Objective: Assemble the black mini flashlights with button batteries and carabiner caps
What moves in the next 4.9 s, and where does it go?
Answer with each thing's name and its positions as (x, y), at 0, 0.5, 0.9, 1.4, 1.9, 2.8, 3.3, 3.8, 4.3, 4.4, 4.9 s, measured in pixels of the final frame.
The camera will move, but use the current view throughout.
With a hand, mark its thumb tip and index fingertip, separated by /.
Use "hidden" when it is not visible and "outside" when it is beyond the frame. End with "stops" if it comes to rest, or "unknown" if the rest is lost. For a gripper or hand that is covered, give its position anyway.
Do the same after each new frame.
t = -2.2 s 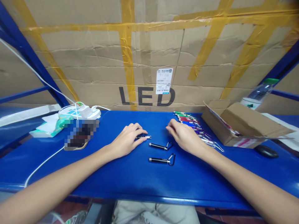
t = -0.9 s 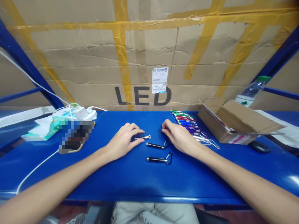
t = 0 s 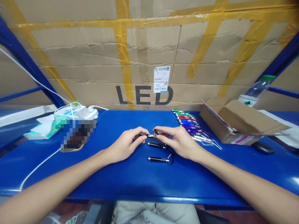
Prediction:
black mini flashlight: (147, 136) (146, 137) (146, 137) (141, 136) (143, 138) (147, 142) (135, 126) (124, 115) stops
black mini flashlight: (156, 145) (156, 145) (156, 145) (156, 145) (157, 148) (149, 144) (136, 127) (126, 116) stops
black mini flashlight: (158, 159) (158, 159) (158, 159) (158, 159) (159, 159) (150, 147) (135, 129) (125, 118) stops
black carabiner clip: (156, 133) (155, 134) (156, 134) (154, 140) (160, 137) (160, 142) hidden hidden hidden hidden hidden
silver mini flashlight: (203, 139) (203, 139) (203, 139) (203, 139) (203, 139) (203, 139) (203, 139) (203, 139) (203, 139) (199, 138) (183, 144)
silver mini flashlight: (205, 142) (205, 142) (205, 142) (205, 142) (205, 142) (205, 142) (205, 142) (205, 142) (205, 142) (199, 141) (177, 146)
left hand: (147, 136)/(149, 135) (148, 136)/(150, 137) (149, 136)/(149, 135) (144, 136)/(145, 135) (152, 157)/(161, 144) (149, 150)/(149, 146) (132, 128)/(136, 126) (120, 117)/(125, 114) (121, 118)/(124, 114) (121, 118)/(124, 114) (135, 122)/(136, 116)
right hand: (157, 136)/(151, 133) (159, 136)/(150, 132) (159, 137)/(149, 133) (163, 128)/(157, 127) (171, 128)/(169, 129) (159, 154)/(158, 141) (160, 135)/(160, 135) (161, 132)/(162, 134) (190, 133)/(193, 128) (197, 141)/(195, 131) (180, 147)/(184, 145)

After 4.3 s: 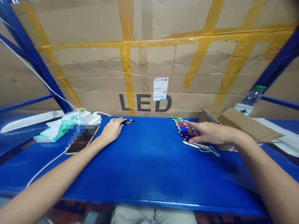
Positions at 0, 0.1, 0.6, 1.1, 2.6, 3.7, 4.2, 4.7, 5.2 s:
black mini flashlight: (127, 122) (127, 122) (126, 121) (122, 119) stops
black mini flashlight: (127, 123) (127, 123) (125, 122) (121, 121) stops
silver mini flashlight: (192, 143) (192, 142) (177, 146) (150, 143) (159, 131) (160, 130) (164, 132) stops
silver mini flashlight: (191, 145) (191, 145) (172, 150) (150, 149) (153, 143) stops
left hand: (123, 124)/(126, 120) (123, 123)/(126, 120) (136, 127)/(137, 122) (147, 149)/(146, 146) (140, 134)/(144, 130) (134, 121)/(139, 124) (132, 118)/(136, 121) (132, 119)/(136, 122) (134, 121)/(137, 124)
right hand: (189, 139)/(192, 135) (196, 147)/(193, 138) (178, 153)/(183, 151) (156, 150)/(155, 148) (160, 134)/(160, 139) (162, 133)/(160, 135) (166, 134)/(166, 137) stops

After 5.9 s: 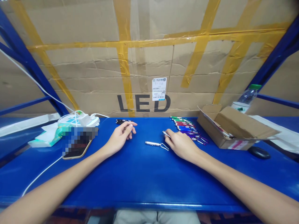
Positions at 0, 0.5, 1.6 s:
silver mini flashlight: (166, 134) (162, 134) (151, 145)
left hand: (134, 124)/(137, 126) (137, 127)/(139, 128) (147, 148)/(149, 144)
right hand: (166, 136)/(167, 137) (162, 136)/(162, 137) (154, 149)/(154, 150)

